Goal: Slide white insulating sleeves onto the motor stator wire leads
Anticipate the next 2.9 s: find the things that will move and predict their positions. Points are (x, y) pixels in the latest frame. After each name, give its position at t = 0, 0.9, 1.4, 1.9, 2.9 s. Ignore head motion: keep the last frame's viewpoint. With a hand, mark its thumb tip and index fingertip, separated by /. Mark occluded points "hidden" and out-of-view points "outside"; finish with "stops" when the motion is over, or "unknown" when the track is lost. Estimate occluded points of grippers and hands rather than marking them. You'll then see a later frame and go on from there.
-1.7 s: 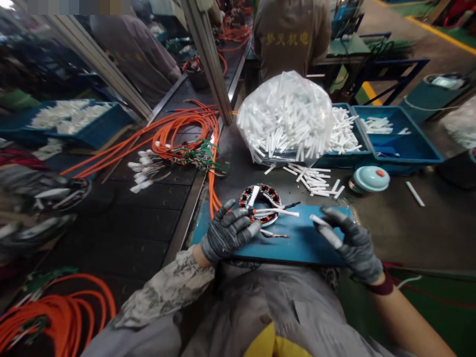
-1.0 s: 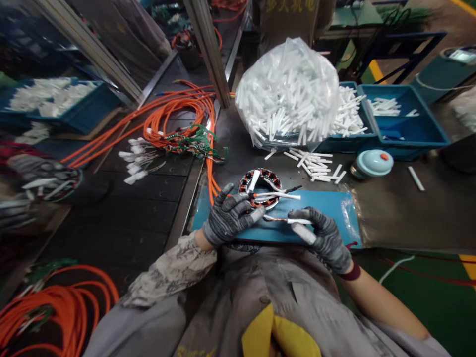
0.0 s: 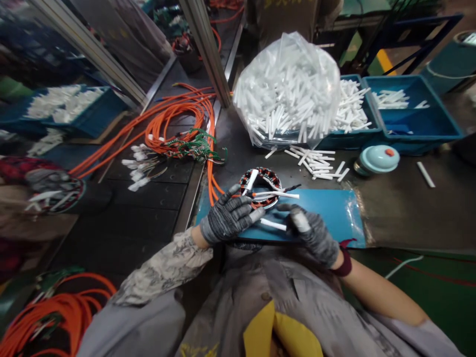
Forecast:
motor stator with orange cables: (260, 189) (214, 207) (160, 221) (82, 241) (82, 241)
white insulating sleeve: (274, 225) (217, 239) hidden hidden hidden
left hand: (251, 217)/(265, 214) (223, 219)/(227, 209) unknown
right hand: (304, 211)/(284, 209) (314, 213)/(308, 208) (315, 217)/(306, 211) (312, 211)/(304, 206) (312, 213)/(308, 209)

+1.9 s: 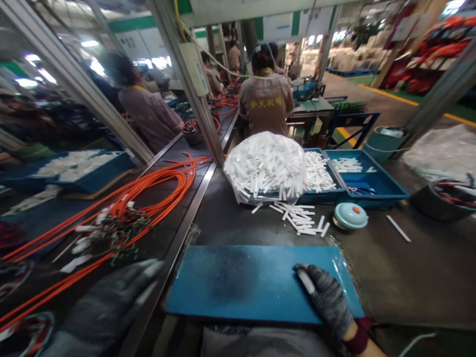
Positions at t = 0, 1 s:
left hand: (159, 254)/(174, 258) (242, 259)/(247, 255)

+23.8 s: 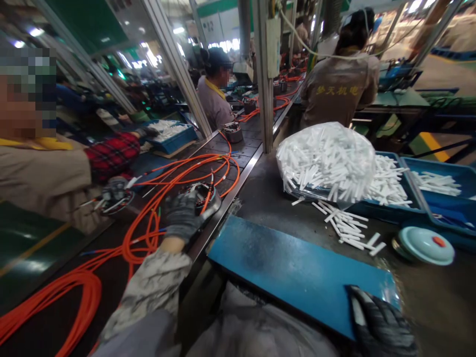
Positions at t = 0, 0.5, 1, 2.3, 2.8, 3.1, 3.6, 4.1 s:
motor stator with orange cables: (205, 201) (200, 204) (209, 233) (283, 247) (302, 248) (303, 246) (300, 248) (299, 249)
left hand: (205, 209)/(192, 195) (218, 201)/(207, 190) (220, 248)/(223, 240) (248, 240)/(249, 231) (292, 220)/(293, 198) (300, 217)/(297, 213) (286, 219)/(294, 214) (277, 221)/(274, 224)
right hand: (356, 306)/(353, 288) (357, 303)/(351, 288) (356, 302)/(352, 287) (275, 215)/(272, 214) (314, 218)/(313, 230) (328, 232)/(317, 219) (311, 236)/(295, 220) unknown

